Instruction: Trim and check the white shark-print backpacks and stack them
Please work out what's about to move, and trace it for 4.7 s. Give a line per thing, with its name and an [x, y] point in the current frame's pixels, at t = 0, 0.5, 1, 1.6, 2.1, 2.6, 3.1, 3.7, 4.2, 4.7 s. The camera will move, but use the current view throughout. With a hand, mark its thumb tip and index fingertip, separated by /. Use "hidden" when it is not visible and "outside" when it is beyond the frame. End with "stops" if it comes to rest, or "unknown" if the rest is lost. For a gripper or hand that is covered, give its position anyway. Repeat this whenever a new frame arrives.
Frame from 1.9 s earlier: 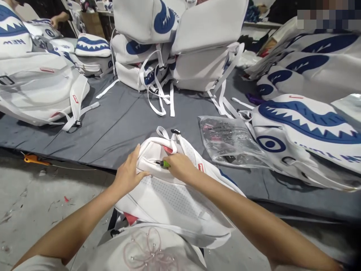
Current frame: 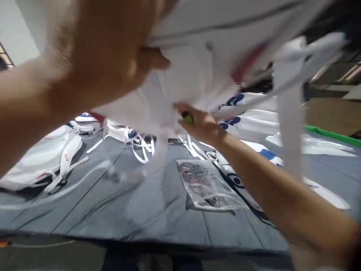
white shark-print backpack: [197, 68] [149, 91] stops
white shark-print backpack: [259, 169] [259, 167] [269, 171] [303, 232] [197, 228] [138, 226] [142, 216] [145, 217] [147, 214] [145, 214]
green thread snips: [187, 117] [243, 176] [292, 169] [262, 203] [224, 244] [174, 231] [169, 245] [167, 243] [167, 245] [174, 246]
right hand: [180, 123]/[173, 111] [243, 178]/[236, 168] [288, 169]/[286, 170] unknown

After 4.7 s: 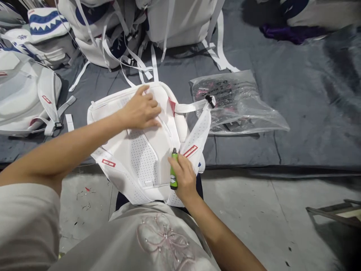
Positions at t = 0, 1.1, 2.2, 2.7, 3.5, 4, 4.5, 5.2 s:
white shark-print backpack: [144, 145] [135, 134] [139, 131] [104, 152] [161, 193] [161, 182] [159, 174] [155, 171]
green thread snips: [174, 169] [189, 136] hidden hidden [166, 190] [167, 174] [168, 158] [172, 155]
left hand: [162, 126]/[153, 116] [163, 140]/[163, 140] [163, 136]/[163, 127] [153, 166]/[141, 155] [147, 149]/[150, 115] [151, 142]/[152, 113] [154, 139]/[152, 113] [159, 141]/[156, 109]
right hand: [174, 165]/[168, 156] [175, 133]/[176, 141] unknown

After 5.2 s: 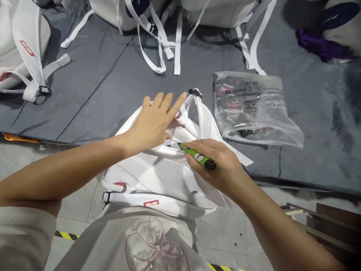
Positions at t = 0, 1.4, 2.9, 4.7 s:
white shark-print backpack: [169, 169] [181, 174] [188, 173] [173, 177]
green thread snips: [196, 156] [176, 150] [163, 145] [297, 148]
left hand: [177, 136]/[186, 94] [154, 130]/[175, 96] [141, 126]/[172, 98] [153, 136]/[169, 98]
right hand: [188, 154]/[181, 147] [167, 148]/[162, 140] [159, 145]/[152, 136] [260, 143]/[243, 141]

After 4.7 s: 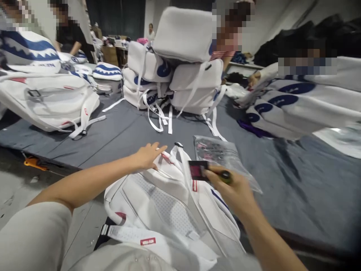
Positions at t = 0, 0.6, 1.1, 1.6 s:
white shark-print backpack: [169, 207] [161, 206] [159, 205] [162, 202]
green thread snips: [223, 176] [164, 177] [160, 173] [175, 181]
left hand: [156, 170]/[167, 147] [141, 177]/[138, 155] [139, 175]/[138, 155] [140, 172]/[137, 153]
right hand: [209, 172]/[205, 173] [169, 177]/[163, 178] [162, 172]/[157, 171] [183, 181]/[179, 184]

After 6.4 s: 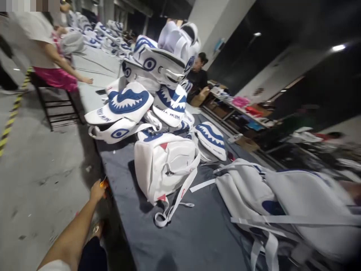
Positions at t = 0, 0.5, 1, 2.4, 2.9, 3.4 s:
orange air blow gun: [104, 186] [128, 214] outside outside outside outside

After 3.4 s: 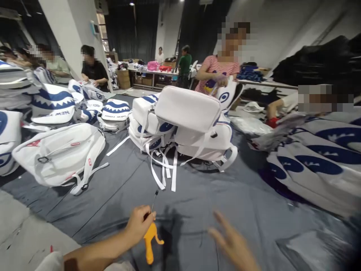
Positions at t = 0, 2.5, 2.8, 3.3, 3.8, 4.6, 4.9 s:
white shark-print backpack: [62, 154] [119, 182] [120, 185] [120, 185] [123, 183] [116, 182] [115, 181]
orange air blow gun: [151, 239] hidden [118, 184] [118, 166] [106, 179] [137, 168] [144, 185]
left hand: [155, 212]/[147, 221] [86, 204]/[82, 188] [79, 199]/[82, 185] [82, 186]/[86, 190] [82, 188]/[86, 191] [95, 206]/[97, 191] [104, 219]/[109, 205]

